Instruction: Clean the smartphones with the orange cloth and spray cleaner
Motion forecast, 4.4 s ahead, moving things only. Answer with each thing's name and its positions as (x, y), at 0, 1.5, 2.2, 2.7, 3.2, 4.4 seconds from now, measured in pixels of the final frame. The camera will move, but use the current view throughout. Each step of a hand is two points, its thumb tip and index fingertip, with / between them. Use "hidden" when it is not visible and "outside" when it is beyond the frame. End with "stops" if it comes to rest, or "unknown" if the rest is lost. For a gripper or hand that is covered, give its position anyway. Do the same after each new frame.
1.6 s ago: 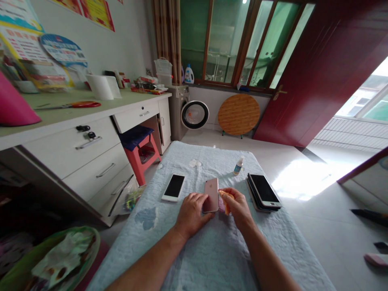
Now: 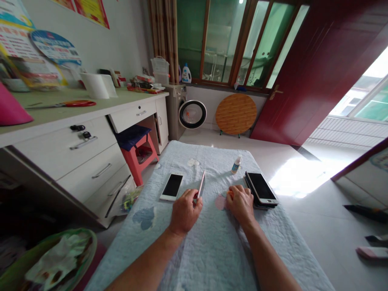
rose gold smartphone: (201, 188) (212, 197) (213, 196) (224, 191) (265, 184) (263, 186)
orange cloth: (230, 194) (237, 197) stops
left hand: (199, 198)/(200, 196) (198, 206)/(207, 193) (200, 205)/(204, 191) (199, 201)/(201, 189) (200, 202)/(202, 190) (191, 195)/(194, 183)
right hand: (230, 194)/(228, 191) (206, 205)/(213, 194) (215, 204)/(217, 188) (223, 198)/(226, 181) (259, 186)/(269, 177) (257, 185)/(268, 179)

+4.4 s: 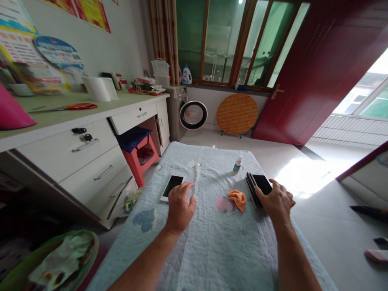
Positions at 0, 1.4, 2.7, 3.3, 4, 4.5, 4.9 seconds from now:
white smartphone: (173, 188) (185, 187) (209, 203) (213, 203) stops
orange cloth: (237, 200) (232, 197) (227, 193) (218, 194) (221, 208) (221, 191) (212, 194)
left hand: (191, 196)/(194, 185) (185, 196)/(181, 181) (207, 221)/(208, 198) (209, 221)/(211, 205) (212, 220)/(212, 203) (211, 218)/(214, 203) (212, 218)/(215, 204)
right hand: (259, 186)/(270, 180) (234, 199)/(229, 194) (223, 192)/(223, 191) (219, 194)/(214, 195) (220, 210)/(216, 210) (221, 189)/(220, 191) (214, 195)/(209, 196)

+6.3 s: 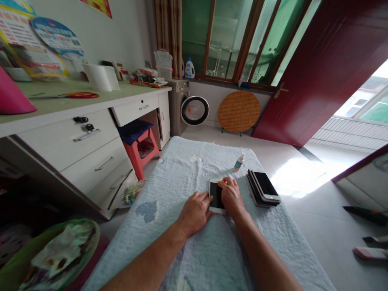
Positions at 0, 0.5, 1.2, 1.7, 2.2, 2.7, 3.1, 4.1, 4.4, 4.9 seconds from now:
orange cloth: (221, 184) (212, 182) (222, 183) (225, 190) (228, 201) (227, 211) (222, 188) (216, 185) (222, 183) (214, 187)
right hand: (222, 187)/(216, 187) (214, 188)/(207, 184) (226, 188)/(219, 188) (228, 192)/(223, 196) (229, 204)/(223, 205) (228, 212)/(222, 216) (224, 188)/(219, 189) (217, 183)/(213, 185) (223, 183)/(219, 185) (215, 185)/(210, 188)

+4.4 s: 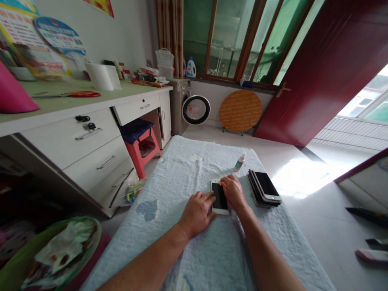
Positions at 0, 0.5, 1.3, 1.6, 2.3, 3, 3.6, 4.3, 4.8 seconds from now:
orange cloth: (222, 183) (215, 186) (222, 207) (222, 200) (221, 183) (218, 188) (217, 186) (217, 186) (220, 195)
right hand: (224, 183)/(220, 185) (216, 185)/(211, 188) (221, 211)/(217, 213) (224, 201)/(218, 203) (222, 182)/(218, 183) (218, 191)/(214, 187) (215, 185)/(215, 189) (217, 187)/(215, 189) (223, 196)/(218, 198)

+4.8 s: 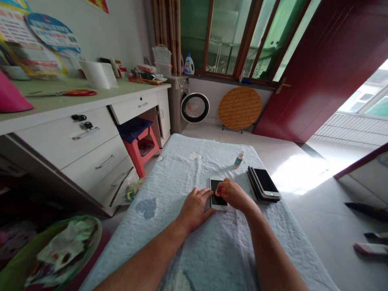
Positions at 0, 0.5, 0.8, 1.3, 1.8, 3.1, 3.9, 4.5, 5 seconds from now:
orange cloth: (219, 192) (220, 182) (219, 182) (214, 178) (211, 184) (212, 179) (212, 177) (220, 178) (223, 184)
right hand: (222, 193)/(217, 195) (223, 182)/(219, 184) (222, 182)/(216, 183) (215, 179)/(210, 181) (213, 182)/(209, 186) (213, 178)/(209, 180) (213, 177)/(210, 181) (220, 177)/(217, 179) (224, 185)/(222, 186)

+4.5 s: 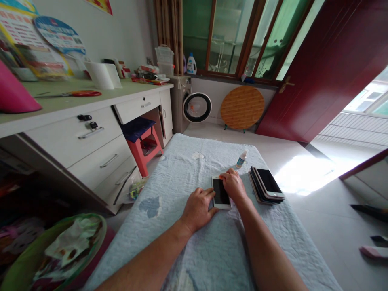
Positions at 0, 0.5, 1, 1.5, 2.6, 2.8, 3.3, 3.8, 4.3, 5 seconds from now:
orange cloth: (222, 178) (226, 184) (227, 197) (225, 181) (220, 193) (222, 183) (214, 177) (212, 185) (214, 176) (215, 197)
right hand: (222, 177)/(219, 179) (227, 185)/(225, 186) (229, 199)/(227, 201) (225, 183)/(224, 183) (223, 193)/(220, 196) (224, 183)/(221, 185) (215, 177)/(211, 179) (214, 183)/(210, 186) (214, 176)/(211, 180) (215, 193)/(212, 200)

